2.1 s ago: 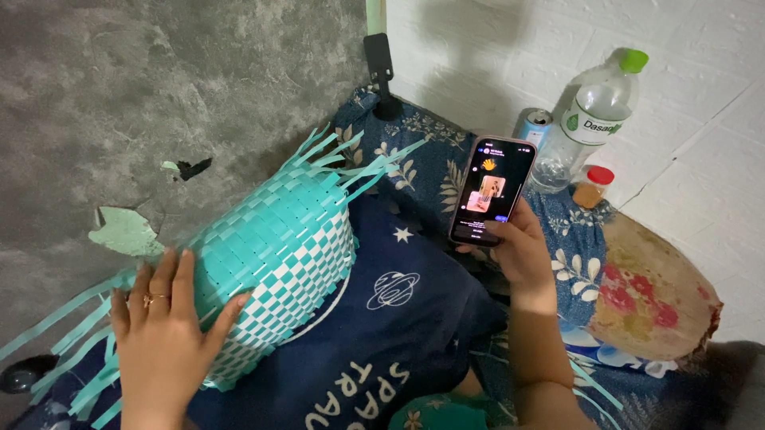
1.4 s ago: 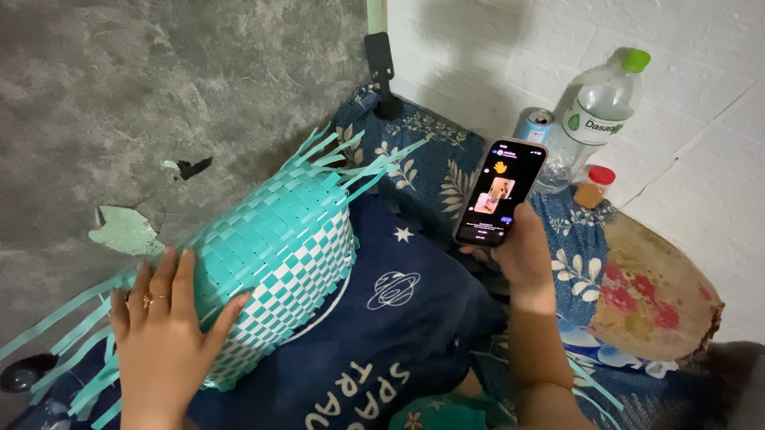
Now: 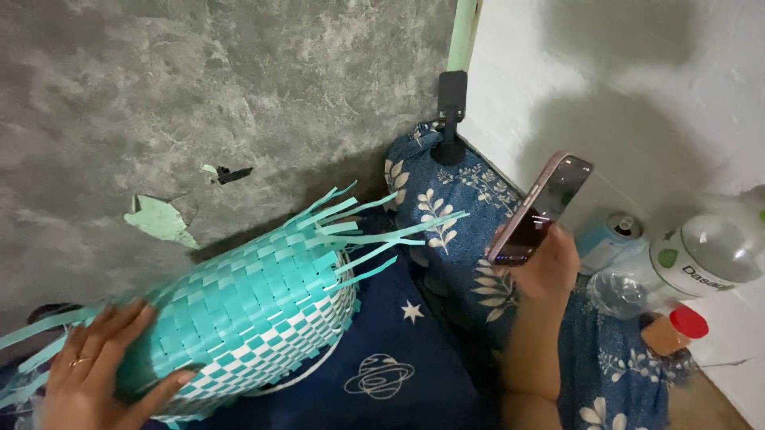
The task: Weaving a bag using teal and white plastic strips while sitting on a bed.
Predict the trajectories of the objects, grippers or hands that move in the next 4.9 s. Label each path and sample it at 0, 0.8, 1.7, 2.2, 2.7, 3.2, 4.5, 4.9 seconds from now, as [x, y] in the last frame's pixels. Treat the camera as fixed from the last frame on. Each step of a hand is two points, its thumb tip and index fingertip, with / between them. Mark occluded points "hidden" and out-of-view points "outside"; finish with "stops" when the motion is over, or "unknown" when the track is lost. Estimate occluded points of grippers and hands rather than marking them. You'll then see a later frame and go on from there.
smartphone in pink case: [540, 209] [530, 208] [535, 209] [542, 216] [549, 205] [550, 203] [520, 230] [500, 228]
right hand: [549, 225]/[523, 217] [548, 222]/[514, 217] [519, 250]/[511, 225] [534, 251]/[519, 229] [537, 237]/[544, 194] [515, 236]/[535, 202] [507, 258]/[502, 229] [513, 238]/[483, 212]

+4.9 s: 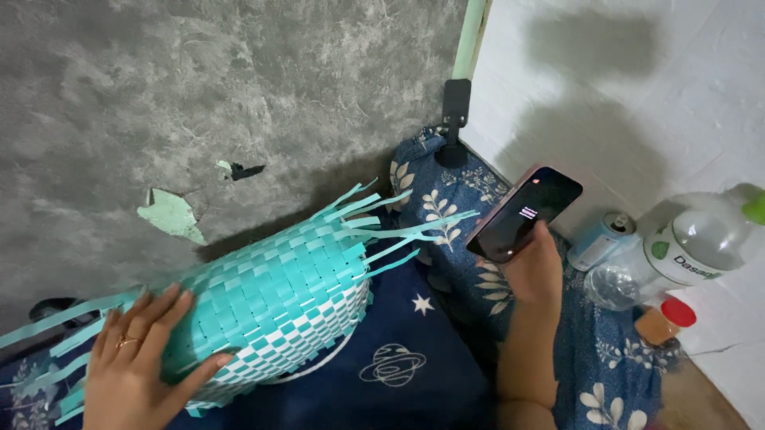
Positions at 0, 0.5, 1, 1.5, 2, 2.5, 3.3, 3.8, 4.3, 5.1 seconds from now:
smartphone in pink case: [525, 214] [510, 209] [493, 131] [468, 92] [454, 100] [451, 105] [449, 106] [439, 124] stops
left hand: [228, 362]/[190, 295] [229, 361]/[191, 293] [237, 357]/[194, 287] [237, 347]/[210, 291] [221, 337]/[200, 289] [210, 377]/[193, 307] [246, 353]/[206, 287] [233, 351]/[192, 294] [226, 388]/[181, 315] outside/[197, 423]
right hand: [535, 223]/[505, 201] [502, 230]/[494, 202] [479, 150]/[481, 132] [473, 102]/[473, 86] [467, 103]/[462, 81] [445, 127]/[446, 96] [448, 125]/[473, 93] [528, 150]/[565, 143] [664, 303]/[699, 296] [648, 300]/[687, 296]

